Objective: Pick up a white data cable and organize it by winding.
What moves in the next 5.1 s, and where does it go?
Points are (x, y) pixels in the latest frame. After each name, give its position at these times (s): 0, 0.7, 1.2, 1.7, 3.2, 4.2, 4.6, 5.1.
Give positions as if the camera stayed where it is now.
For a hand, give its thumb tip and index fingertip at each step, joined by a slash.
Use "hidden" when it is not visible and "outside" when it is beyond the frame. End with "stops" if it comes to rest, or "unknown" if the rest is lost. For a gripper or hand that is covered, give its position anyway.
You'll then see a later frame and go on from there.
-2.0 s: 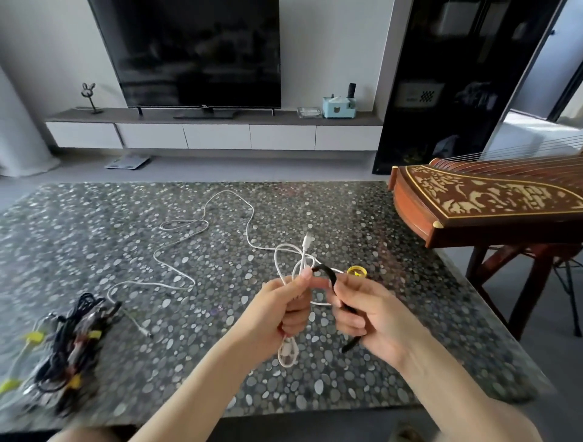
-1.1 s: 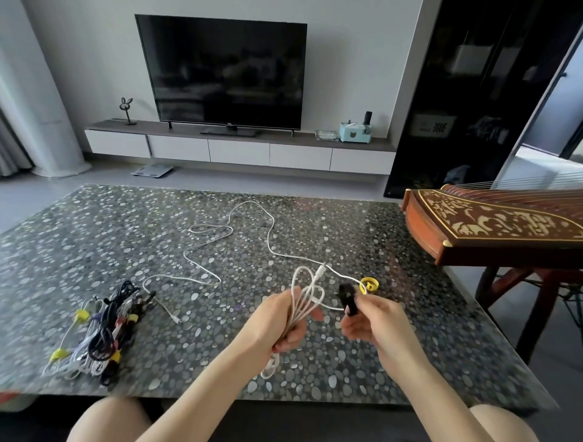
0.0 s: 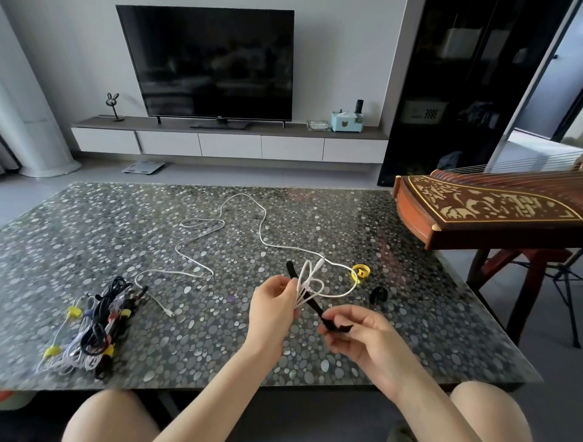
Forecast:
white cable with red tie: (299, 296) (318, 301) (320, 306) (324, 302) (336, 304) (342, 302) (345, 297) (380, 349)
black velcro cable tie: (316, 308) (332, 289) (331, 295) (336, 288) (355, 300) (363, 292) (362, 302) (363, 322)
left hand: (294, 281)/(304, 292) (315, 281)/(318, 282) (321, 283)/(328, 283) (325, 302)/(320, 324) (341, 278)/(338, 291) (353, 286)/(358, 294) (344, 287)/(347, 289) (360, 335)/(351, 327)
right hand: (333, 323)/(319, 318) (332, 271)/(329, 260) (326, 278)/(322, 265) (340, 270)/(336, 271) (351, 291)/(355, 297) (375, 304)/(383, 314) (377, 313)/(368, 317) (343, 298)/(340, 270)

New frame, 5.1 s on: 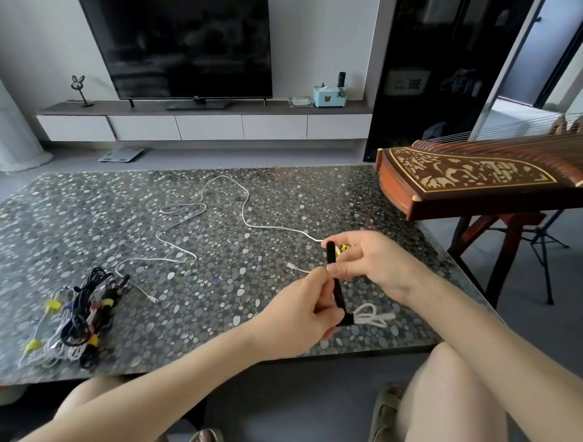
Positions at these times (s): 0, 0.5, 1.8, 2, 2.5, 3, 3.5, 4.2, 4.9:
white cable with red tie: (355, 317) (311, 303) (339, 313) (340, 319) (292, 319) (314, 276) (302, 303) (329, 331) (303, 331)
black velcro cable tie: (339, 293) (328, 297) (331, 310) (326, 313) (310, 296) (310, 285) (308, 304) (319, 333) (327, 325)
left hand: (336, 305)/(326, 298) (314, 296)/(295, 286) (324, 299)/(307, 309) (317, 311)/(298, 312) (304, 307)/(290, 296) (304, 273)/(278, 270) (295, 292)/(288, 310) (314, 331)/(293, 321) (305, 281)/(298, 314)
right hand: (320, 271)/(317, 244) (336, 318)/(333, 319) (310, 301)/(330, 313) (298, 290)/(327, 296) (304, 306)/(322, 313) (318, 323)/(310, 294) (303, 278)/(307, 314) (302, 313)/(325, 321) (318, 329)/(326, 334)

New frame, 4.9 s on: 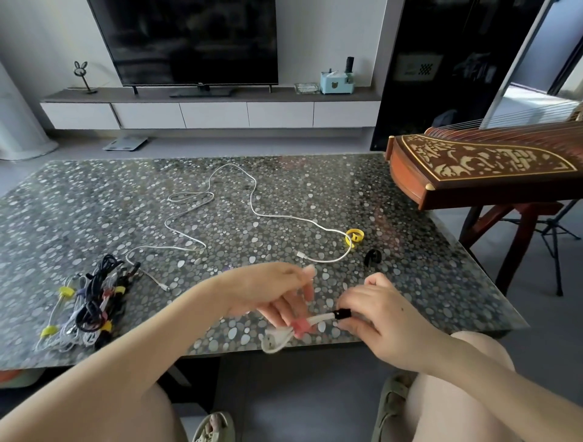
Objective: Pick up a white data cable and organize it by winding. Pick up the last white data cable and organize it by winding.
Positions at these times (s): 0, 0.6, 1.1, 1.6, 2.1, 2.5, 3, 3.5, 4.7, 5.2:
white cable with red tie: (319, 319) (318, 306) (284, 303) (179, 284) (130, 287) (127, 292) hidden hidden hidden hidden
black velcro cable tie: (343, 314) (339, 303) (304, 300) (192, 295) (150, 295) (142, 302) hidden hidden hidden hidden
long white data cable: (219, 168) (219, 168) (219, 168) (219, 168) (219, 168) (219, 168) (219, 168) (214, 173) (272, 199) (252, 185)
left hand: (321, 269)/(314, 302) (306, 299)/(299, 299) (270, 301)/(272, 302) (137, 277)/(144, 282) (128, 266)/(134, 271) (132, 267)/(132, 277) (138, 281)/(137, 280) (170, 277)/(171, 284) (253, 128)/(251, 112) (195, 80)/(217, 103)
right hand: (333, 317)/(342, 322) (329, 306)/(342, 321) (294, 303)/(300, 317) (184, 290)/(177, 304) (135, 293)/(131, 303) (126, 294)/(133, 310) (214, 275)/(215, 280) (267, 280)/(264, 280) (242, 83)/(250, 99) (246, 204)/(240, 202)

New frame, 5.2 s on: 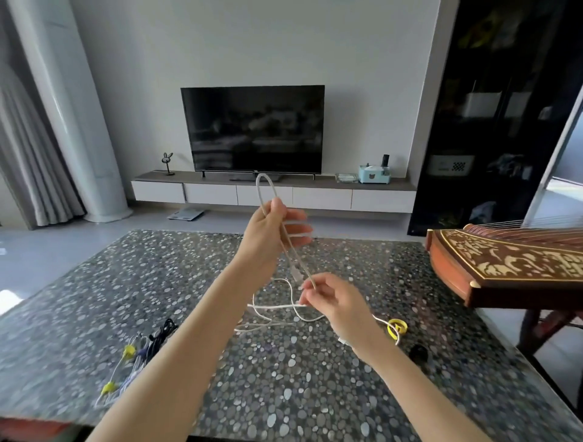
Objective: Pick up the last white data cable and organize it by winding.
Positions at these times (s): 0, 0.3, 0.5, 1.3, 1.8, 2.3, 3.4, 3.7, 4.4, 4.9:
long white data cable: (296, 264) (301, 276) (300, 268) (284, 299) (296, 297) (290, 291) (256, 219) (215, 230) (256, 276) (273, 289)
left hand: (279, 199)/(293, 214) (296, 195)/(296, 222) (294, 161)/(291, 192) (292, 299)/(279, 291) (289, 283)/(293, 307) (294, 259)/(307, 271) (242, 157)/(238, 176) (181, 154)/(182, 167) (253, 238)/(256, 258) (292, 278)/(287, 286)
right hand: (304, 291)/(300, 288) (285, 306)/(281, 309) (282, 308)/(275, 314) (284, 261)/(287, 255) (309, 259)/(310, 256) (299, 228)/(301, 232) (232, 284)/(228, 276) (269, 318)/(262, 325) (331, 270)/(316, 281) (305, 233)/(310, 261)

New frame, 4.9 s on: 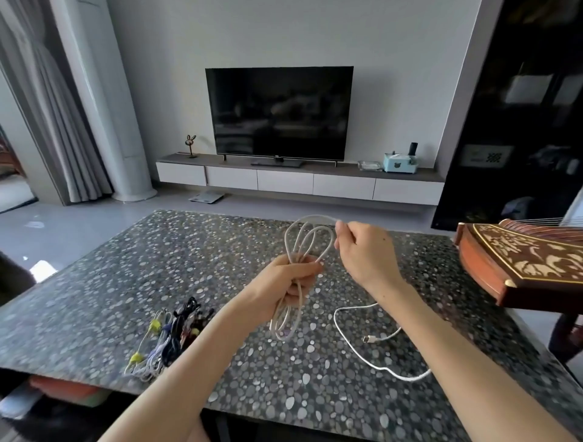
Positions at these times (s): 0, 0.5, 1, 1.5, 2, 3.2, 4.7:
long white data cable: (295, 275) (299, 276) (283, 263) (223, 217) (283, 264) (308, 267) (313, 293)
left hand: (322, 265)/(316, 272) (306, 247)/(332, 253) (279, 225)/(287, 230) (229, 187)/(239, 200) (299, 233)/(311, 266) (329, 233)/(328, 257) (331, 279)/(331, 290)
right hand: (337, 219)/(340, 249) (303, 251)/(307, 261) (329, 270)/(320, 284) (326, 359)/(322, 368) (322, 260)/(320, 257) (319, 216)/(318, 228) (336, 230)/(343, 245)

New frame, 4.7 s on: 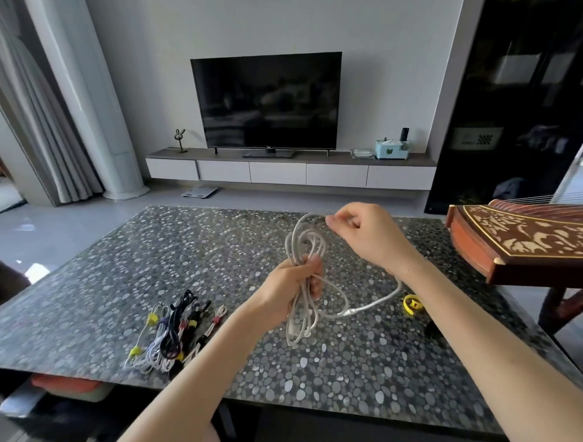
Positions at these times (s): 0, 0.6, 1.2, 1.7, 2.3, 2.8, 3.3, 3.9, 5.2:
long white data cable: (305, 278) (298, 271) (256, 251) (302, 335) (307, 348) (321, 383) (365, 399) (390, 380) (363, 332)
black velcro cable tie: (432, 331) (432, 331) (432, 331) (432, 331) (432, 331) (432, 331) (432, 331) (432, 331) (394, 321)
left hand: (322, 263)/(323, 274) (314, 226)/(320, 257) (236, 207)/(257, 226) (341, 269)/(333, 320) (340, 352)/(325, 358) (347, 402)/(332, 409) (357, 403)/(350, 412) (381, 384)/(374, 379) (388, 321)/(379, 337)
right hand: (325, 215)/(333, 230) (308, 258)/(306, 270) (336, 331)/(326, 338) (316, 333)/(319, 326) (331, 345)/(318, 283) (347, 386)/(346, 370) (361, 407)/(360, 403) (383, 384)/(395, 380) (396, 316)/(393, 313)

